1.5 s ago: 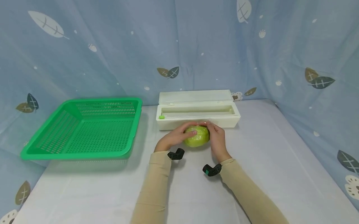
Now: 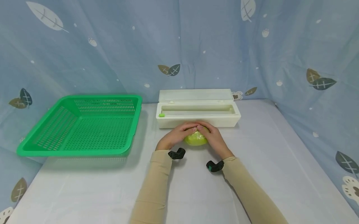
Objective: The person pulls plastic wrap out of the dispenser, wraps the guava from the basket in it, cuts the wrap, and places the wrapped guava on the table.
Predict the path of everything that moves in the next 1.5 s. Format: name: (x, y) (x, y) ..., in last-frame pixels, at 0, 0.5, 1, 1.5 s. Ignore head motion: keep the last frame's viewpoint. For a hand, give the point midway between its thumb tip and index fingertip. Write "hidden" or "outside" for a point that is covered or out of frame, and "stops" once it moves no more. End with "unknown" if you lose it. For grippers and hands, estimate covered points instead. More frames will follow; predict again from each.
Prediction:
right hand: (196, 125) (192, 131) (195, 133) (198, 133)

